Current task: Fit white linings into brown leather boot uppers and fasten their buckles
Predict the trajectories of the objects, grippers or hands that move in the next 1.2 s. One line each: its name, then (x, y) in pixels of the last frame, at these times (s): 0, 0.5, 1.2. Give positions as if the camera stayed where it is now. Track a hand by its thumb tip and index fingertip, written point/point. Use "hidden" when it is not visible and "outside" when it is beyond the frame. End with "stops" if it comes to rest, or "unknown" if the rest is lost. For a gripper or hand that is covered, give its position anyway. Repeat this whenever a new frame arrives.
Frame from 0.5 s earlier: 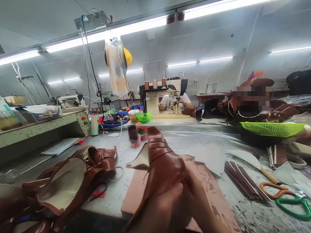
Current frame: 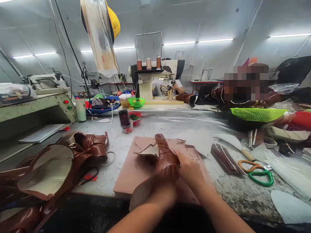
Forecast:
right hand: (180, 163)/(175, 151) (190, 171)/(179, 159) (183, 165)/(176, 156)

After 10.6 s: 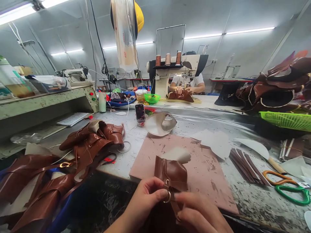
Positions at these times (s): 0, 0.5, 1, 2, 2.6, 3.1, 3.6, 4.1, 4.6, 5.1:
brown leather boot upper: (171, 181) (174, 180) (174, 178) (174, 179) (174, 179) (173, 178) (173, 177) stops
left hand: (170, 191)/(166, 190) (171, 188)/(168, 189) (177, 200)/(172, 194) (170, 186)/(169, 193) (175, 200)/(172, 186) (173, 201)/(177, 194) (177, 207)/(171, 196) (175, 206)/(175, 192) (177, 209)/(172, 192) (178, 205)/(174, 190)
right hand: (182, 212)/(178, 213) (176, 207)/(173, 199) (177, 205)/(171, 195) (174, 194)/(174, 198) (175, 186)/(177, 196) (186, 199)/(176, 190) (182, 195)/(173, 193) (177, 186)/(179, 196) (176, 183)/(176, 190) (177, 188)/(175, 189)

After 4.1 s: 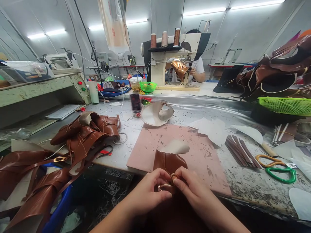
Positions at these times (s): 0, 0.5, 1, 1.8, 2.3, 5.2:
brown leather boot upper: (170, 168) (170, 167) (170, 166) (171, 166) (169, 167) (152, 164)
left hand: (171, 197)/(171, 183) (173, 199)/(169, 183) (174, 195)/(171, 181) (172, 198)/(170, 184) (177, 197)/(175, 186) (150, 182)/(155, 160)
right hand: (173, 177)/(175, 187) (172, 174)/(172, 181) (174, 179)/(171, 180) (174, 175)/(176, 186) (172, 178)/(169, 179) unknown

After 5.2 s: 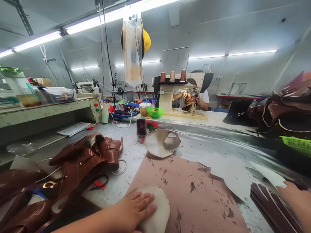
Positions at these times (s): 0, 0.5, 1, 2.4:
brown leather boot upper: (153, 212) (154, 210) outside outside
left hand: outside/(157, 206) outside/(158, 205) (152, 221)/(160, 207) (145, 199)/(145, 202)

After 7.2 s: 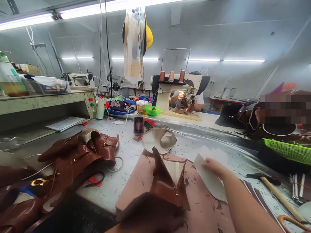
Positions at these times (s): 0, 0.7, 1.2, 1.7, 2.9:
brown leather boot upper: (163, 197) (166, 204) (166, 197) (164, 182) (178, 182)
white heel lining piece: (210, 176) (231, 227) (198, 217) (168, 208) (180, 206)
left hand: (179, 217)/(179, 208) outside/(183, 231) outside/(182, 226) outside/(185, 218) outside/(181, 202)
right hand: (203, 160)/(203, 162) (239, 222)/(235, 214) unknown

